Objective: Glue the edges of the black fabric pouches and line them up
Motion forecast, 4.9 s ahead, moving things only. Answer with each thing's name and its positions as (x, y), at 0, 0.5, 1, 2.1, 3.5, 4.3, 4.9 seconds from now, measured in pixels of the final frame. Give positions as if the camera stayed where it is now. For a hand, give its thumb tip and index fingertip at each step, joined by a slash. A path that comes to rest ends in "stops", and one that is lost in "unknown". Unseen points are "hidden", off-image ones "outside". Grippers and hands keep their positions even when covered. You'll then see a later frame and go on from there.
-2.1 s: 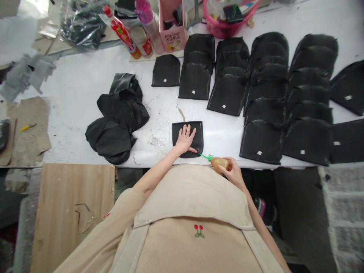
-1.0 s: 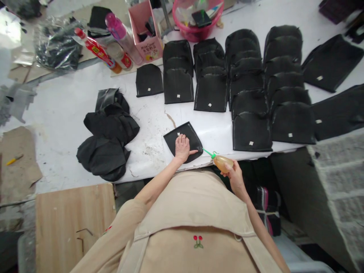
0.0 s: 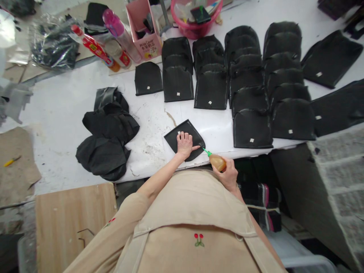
glue bottle with green nozzle: (217, 162) (217, 162) (219, 163) (215, 165) (210, 166) (207, 166) (218, 165)
left hand: (198, 146)/(190, 138) (199, 145)/(191, 138) (198, 146)/(190, 138) (198, 146)/(191, 137) (187, 157)/(187, 142) (190, 156)/(188, 140) (192, 154)/(188, 140)
right hand: (214, 165)/(220, 157) (217, 168)/(218, 160) (216, 166)/(221, 159) (212, 170)/(216, 161) (208, 170)/(211, 161) (205, 170)/(207, 162) (220, 165)/(220, 161)

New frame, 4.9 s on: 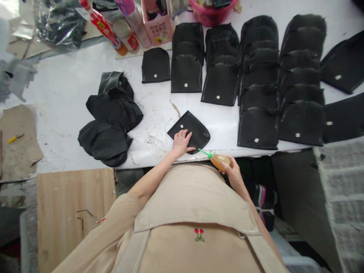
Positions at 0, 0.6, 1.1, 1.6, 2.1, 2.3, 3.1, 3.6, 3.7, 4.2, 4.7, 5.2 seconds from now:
glue bottle with green nozzle: (220, 162) (226, 162) (224, 160) (222, 159) (221, 159) (224, 160) (227, 154) (232, 155) (233, 156) (226, 159) (220, 160) (216, 161)
left hand: (194, 148)/(192, 134) (199, 147)/(193, 135) (201, 145)/(194, 134) stops
right hand: (222, 162)/(222, 158) (225, 164)/(231, 159) (220, 163)/(228, 156) (219, 163)/(226, 157) (218, 161)/(225, 155) (221, 162)/(227, 155) (223, 156)/(229, 149) (228, 157)/(235, 151) (231, 158)/(237, 153) (222, 161)/(230, 156) (216, 163)/(224, 157) (212, 164)/(219, 157)

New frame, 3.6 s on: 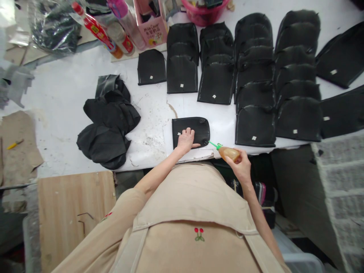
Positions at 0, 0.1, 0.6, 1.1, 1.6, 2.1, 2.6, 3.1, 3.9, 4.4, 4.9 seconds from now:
glue bottle with green nozzle: (229, 154) (230, 155) (223, 158) (218, 159) (213, 160) (207, 161) (201, 161) (195, 159) (194, 158) (216, 154) (227, 138)
left hand: (199, 144)/(192, 134) (199, 144)/(193, 134) (200, 143)/(193, 133) (199, 143)/(192, 133) (198, 143)/(192, 133) (194, 141)/(191, 134) (191, 138)/(190, 133) (188, 135)/(190, 133) (187, 134)/(190, 133) (187, 134)/(189, 133) (187, 139)/(190, 138)
right hand: (225, 156)/(233, 150) (228, 156)/(234, 151) (220, 160)/(227, 154) (214, 162)/(221, 155) (210, 163)/(216, 156) (204, 164)/(210, 157) (198, 164)/(204, 156) (193, 163)/(197, 155) (191, 162)/(196, 155) (221, 153)/(216, 150) (232, 137)/(229, 135)

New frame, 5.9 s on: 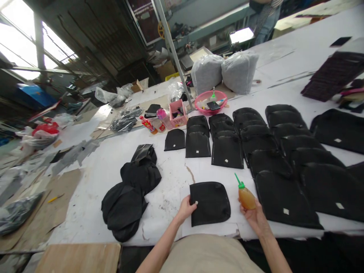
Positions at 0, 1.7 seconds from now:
black fabric pouch: (210, 203) (173, 145)
left hand: (198, 204)/(198, 199) (174, 148)/(172, 148)

